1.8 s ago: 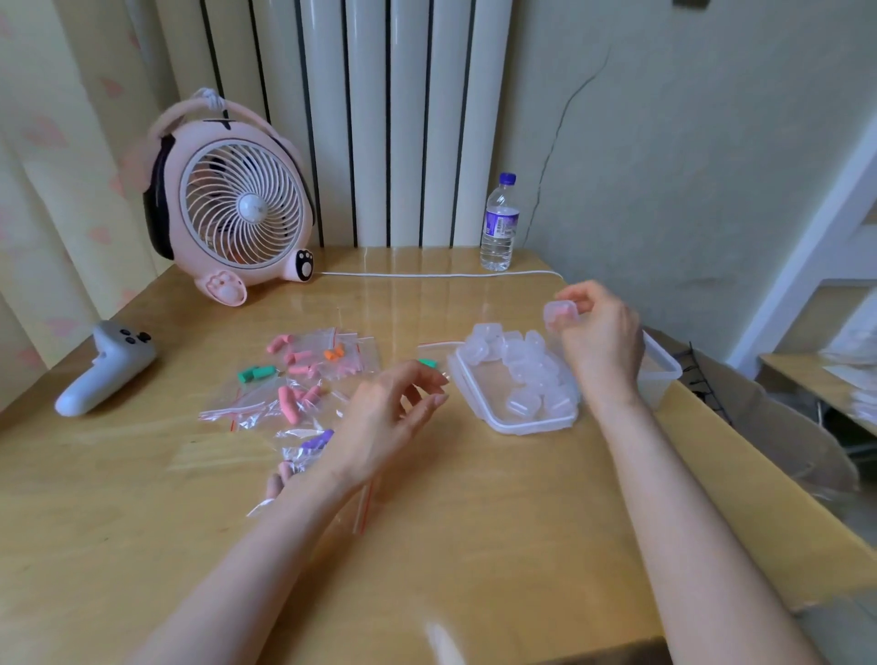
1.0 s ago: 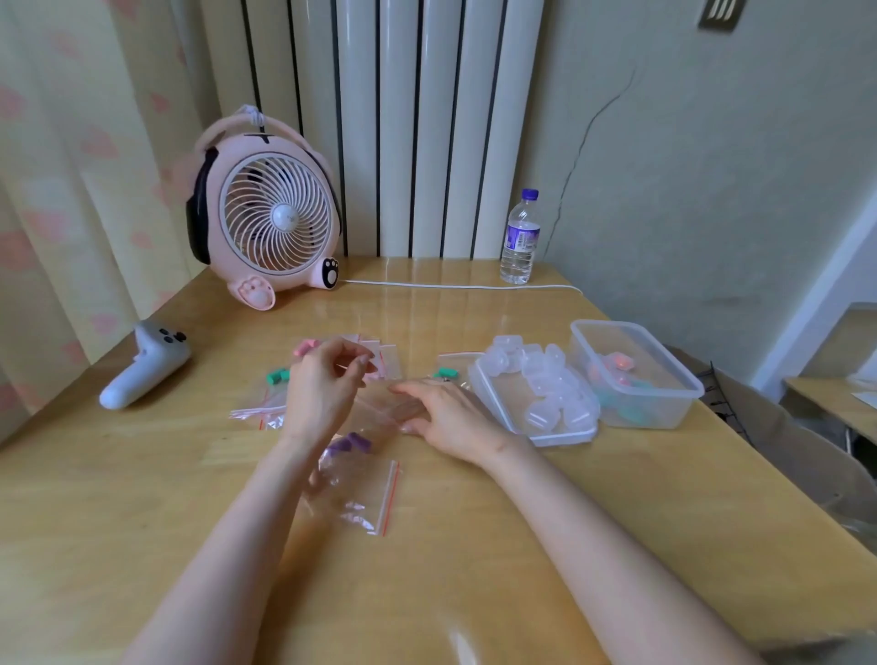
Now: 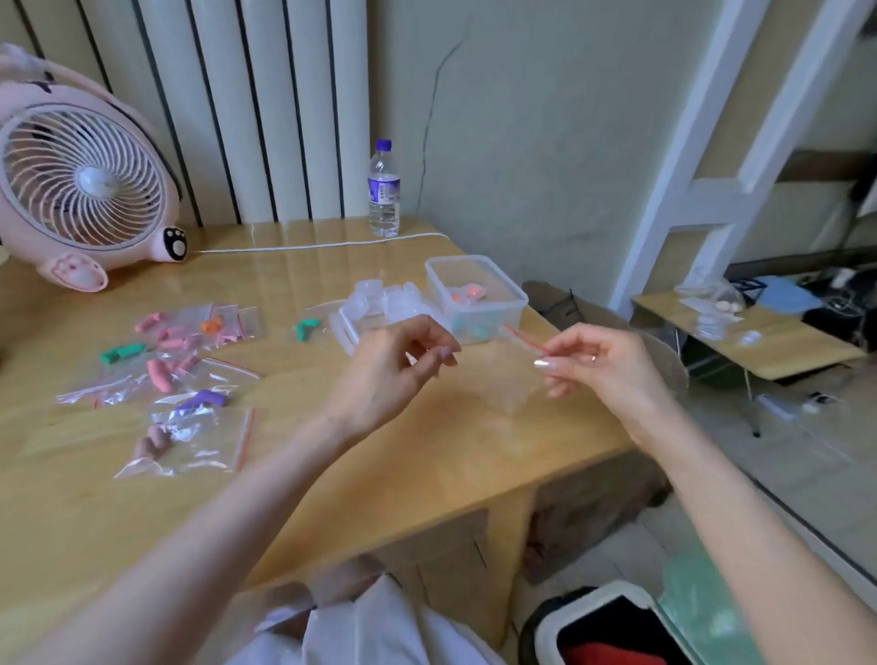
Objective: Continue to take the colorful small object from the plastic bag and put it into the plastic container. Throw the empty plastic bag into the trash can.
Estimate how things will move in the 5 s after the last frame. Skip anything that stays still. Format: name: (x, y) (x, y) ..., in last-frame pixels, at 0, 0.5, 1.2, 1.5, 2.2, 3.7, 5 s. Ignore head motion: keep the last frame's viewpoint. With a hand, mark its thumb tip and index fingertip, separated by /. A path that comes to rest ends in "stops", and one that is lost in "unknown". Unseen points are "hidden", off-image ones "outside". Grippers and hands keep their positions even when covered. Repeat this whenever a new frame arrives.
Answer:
clear zip bag with red seal: (508, 366) (695, 620) outside outside hidden hidden hidden
clear zip bag with red seal: (315, 324) (315, 324) (315, 324) (315, 324) (315, 324) (269, 356) (249, 366)
green foam earplug: (310, 325) (310, 325) (310, 325) (310, 325) (310, 325) (271, 368) (236, 384)
green foam earplug: (302, 333) (302, 333) (302, 333) (302, 333) (302, 333) (279, 371) (228, 393)
left hand: (437, 351)/(455, 358) (637, 434)/(661, 446) (634, 431)/(647, 411) (568, 377)/(578, 359) (280, 313)/(279, 302) (256, 310)/(264, 321) (258, 326)/(236, 321)
right hand: (537, 371)/(540, 360) (695, 614)/(694, 608) (712, 555)/(696, 539) (708, 375)/(693, 365) (321, 309)/(306, 309) (269, 313)/(267, 308) (260, 349)/(263, 331)

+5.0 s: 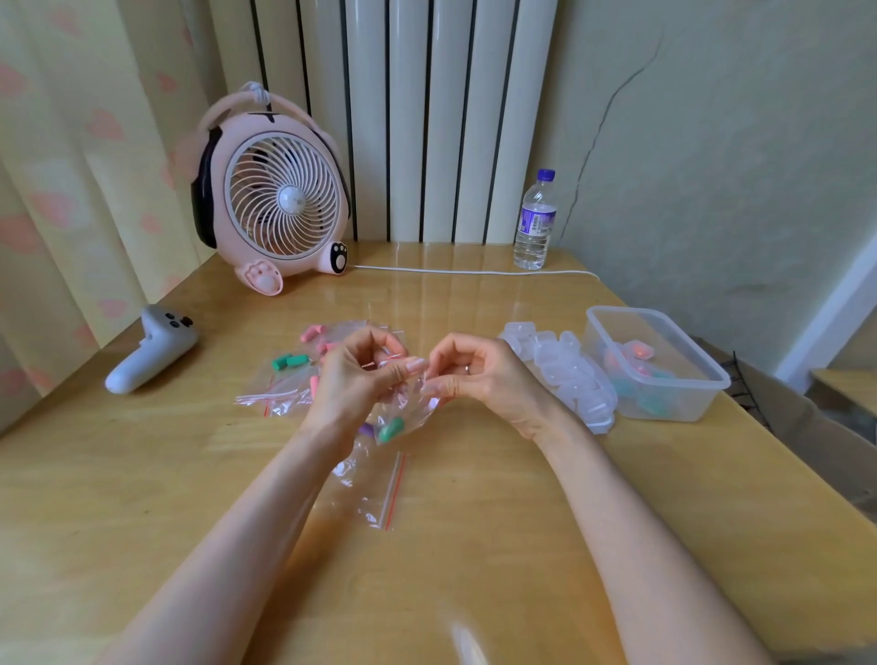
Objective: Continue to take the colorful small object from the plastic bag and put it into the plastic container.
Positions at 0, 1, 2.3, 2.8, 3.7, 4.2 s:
clear zip bag with red seal: (403, 404) (438, 386) (438, 377) (432, 374) (440, 361) (405, 374)
green foam earplug: (393, 426) (468, 404) (427, 426) stops
green foam earplug: (385, 435) (475, 394) (474, 367) (447, 350) (450, 428) (450, 428)
left hand: (421, 366)/(403, 359) (407, 356)/(401, 380) (399, 366)/(399, 381) (426, 371)/(421, 384) (444, 365)/(431, 353) (390, 364)/(370, 344)
right hand: (422, 392)/(429, 376) (448, 379)/(448, 361) (473, 347)/(459, 328) (461, 347)/(453, 332) (479, 332)/(480, 336) (553, 373)/(542, 369)

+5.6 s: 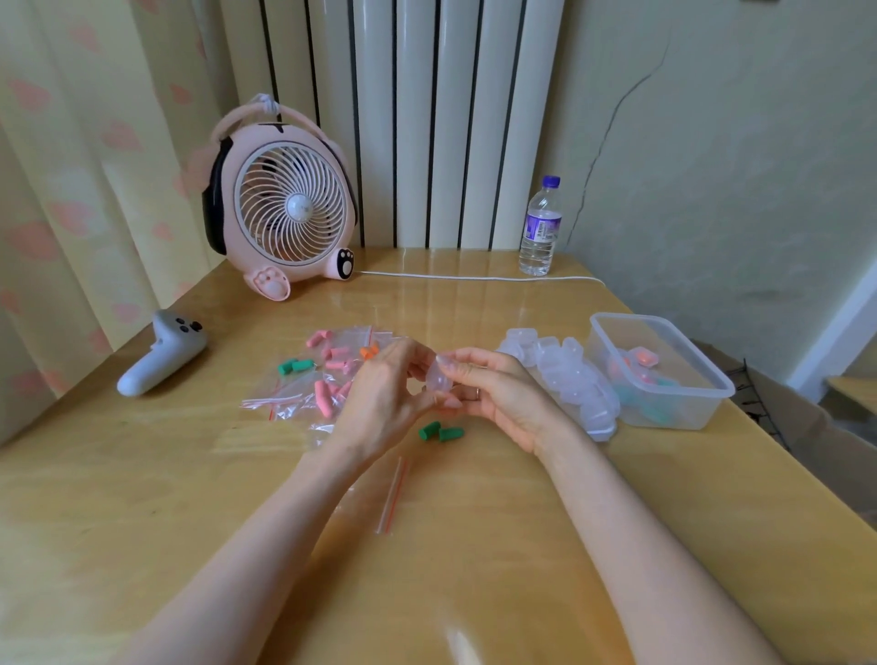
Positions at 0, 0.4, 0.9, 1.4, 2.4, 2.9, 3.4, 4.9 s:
green foam earplug: (430, 431) (430, 431) (430, 431) (430, 431) (428, 431) (453, 355) (439, 375) hidden
green foam earplug: (451, 433) (451, 433) (451, 433) (451, 433) (402, 370) (431, 385) (441, 382) hidden
small clear hinged case: (440, 376) (431, 371) (433, 373) (404, 357) (394, 362) (421, 377) (432, 372) (610, 333)
left hand: (462, 401)/(433, 368) (445, 395)/(417, 357) (444, 398)/(429, 353) (415, 366)/(389, 345) (403, 372)/(377, 347) (420, 393)/(407, 361) (442, 389)/(420, 353) (445, 381)/(451, 377)
right hand: (435, 366)/(430, 364) (452, 369)/(452, 351) (442, 382)/(444, 367) (437, 419)/(440, 376) (431, 418)/(426, 405) (454, 362)/(461, 352) (443, 373)/(440, 351) (604, 344)/(596, 332)

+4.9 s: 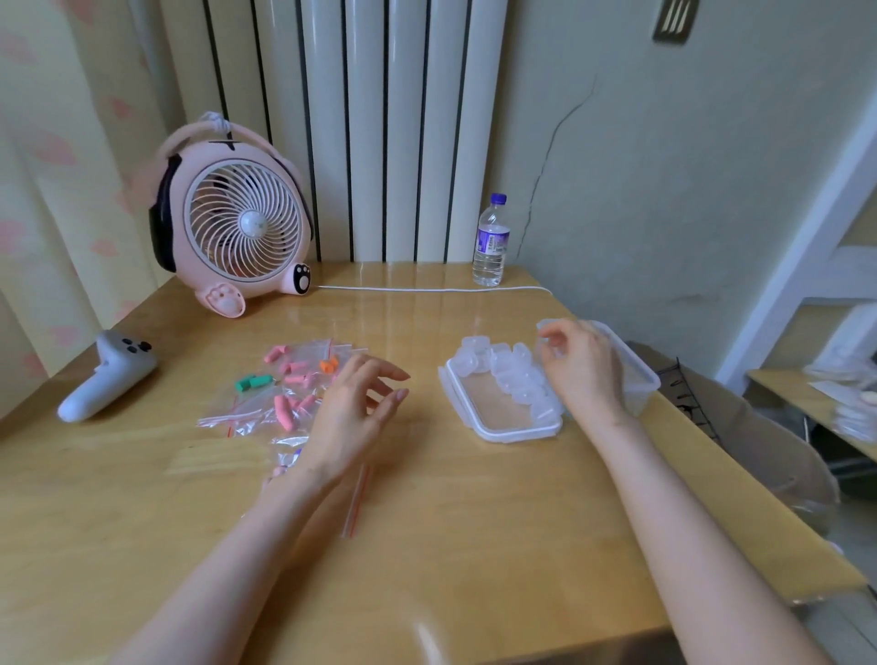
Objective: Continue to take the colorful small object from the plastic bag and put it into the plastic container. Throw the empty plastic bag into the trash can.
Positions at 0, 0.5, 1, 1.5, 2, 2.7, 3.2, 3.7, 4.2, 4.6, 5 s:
clear zip bag with red seal: hidden (369, 389) (558, 422) outside outside hidden hidden hidden hidden hidden hidden
small clear hinged case: (554, 337) (582, 403) stops
clear zip bag with red seal: (335, 436) (335, 436) (335, 436) (335, 436) (335, 436) (335, 436) (335, 436) (336, 433) (337, 430) (337, 428) (401, 411)
pair of purple foam earplugs: (332, 442) (332, 442) (332, 442) (332, 442) (332, 442) (332, 442) (332, 442) (332, 439) (333, 437) (334, 435) (402, 421)
left hand: (404, 388)/(410, 384) (358, 358)/(364, 357) (515, 401)/(520, 401) (842, 600)/(843, 596) outside (616, 416)/(635, 417) (427, 366)/(437, 364) (363, 416)/(337, 383) (388, 380)/(382, 378) (323, 399)/(310, 387) (394, 373)/(397, 377)
right hand: (549, 347)/(541, 337) (381, 399)/(375, 395) (590, 414)/(583, 406) outside outside (764, 430)/(744, 421) (490, 365)/(474, 361) (449, 372)/(441, 368) (386, 362)/(371, 379) (379, 403)/(372, 395) (404, 382)/(405, 376)

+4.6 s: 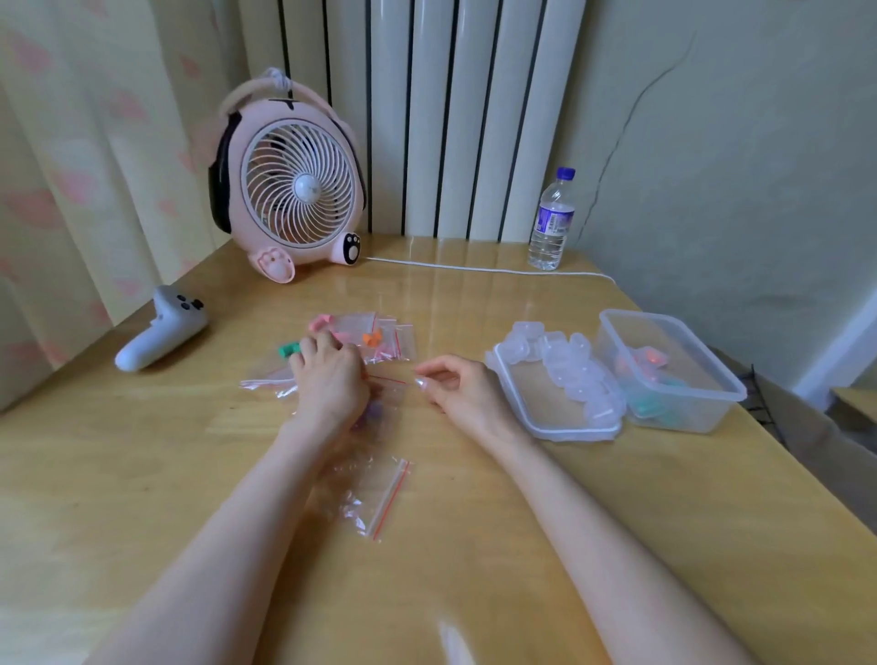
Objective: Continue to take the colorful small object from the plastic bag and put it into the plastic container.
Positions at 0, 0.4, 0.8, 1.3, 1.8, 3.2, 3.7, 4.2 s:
clear zip bag with red seal: (375, 404) (444, 395) (433, 401) (433, 417) (434, 389) (448, 370) (437, 339) (406, 356)
pair of purple foam earplugs: (371, 411) (444, 406) (433, 412) (432, 431) (445, 421) (455, 415) stops
left hand: (363, 373)/(351, 359) (439, 353)/(442, 357) (444, 361)/(400, 366) (439, 366)/(432, 368) (421, 341)/(403, 357) (405, 319)/(416, 353) (427, 353)/(420, 357) (383, 336)/(364, 327)
right hand: (420, 383)/(413, 374) (448, 364)/(450, 357) (440, 375)/(438, 352) (439, 393)/(437, 386) (444, 396)/(453, 364) (487, 344)/(483, 324) (495, 326)/(493, 306) (554, 351)/(540, 330)

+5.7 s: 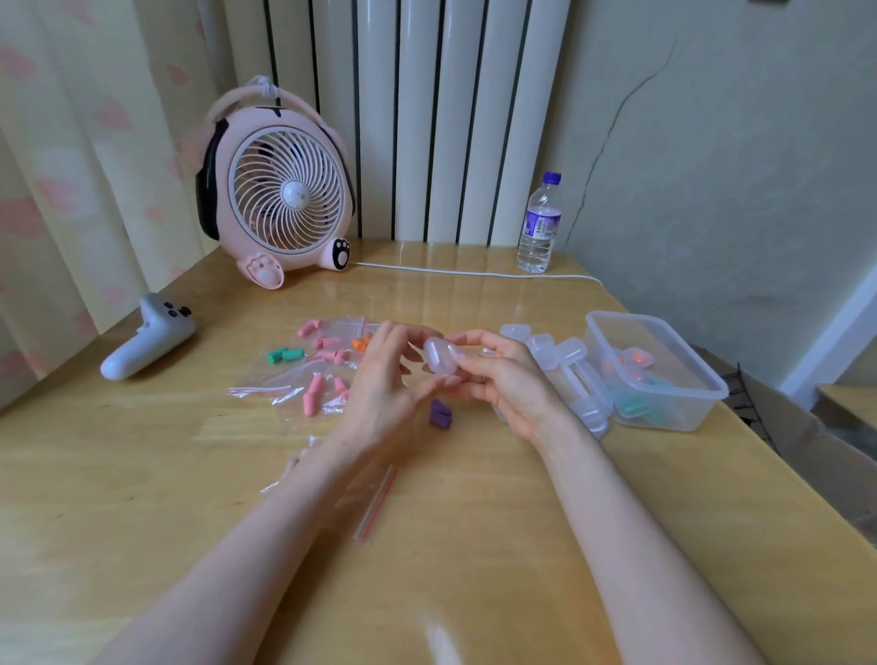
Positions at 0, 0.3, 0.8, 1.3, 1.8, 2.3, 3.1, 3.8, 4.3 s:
pair of purple foam earplugs: (440, 414) (440, 414) (440, 414) (440, 414) (440, 414) (441, 409) (442, 379) (461, 369) (598, 318)
small clear hinged case: (440, 357) (443, 358) (432, 365) (430, 365) (425, 358) (406, 349) (432, 372) (462, 367) (595, 319)
left hand: (459, 375)/(440, 343) (462, 378)/(448, 337) (457, 380)/(432, 356) (458, 391)/(426, 352) (427, 351)/(414, 345) (413, 352)/(394, 338) (428, 377)/(428, 347) (392, 360)/(388, 347) (403, 378)/(405, 374)
right hand: (449, 356)/(443, 348) (437, 354)/(442, 343) (432, 363)/(428, 347) (437, 367)/(437, 346) (445, 381)/(449, 362) (435, 420)/(420, 402) (455, 366)/(451, 351) (462, 363)/(467, 342) (606, 319)/(600, 302)

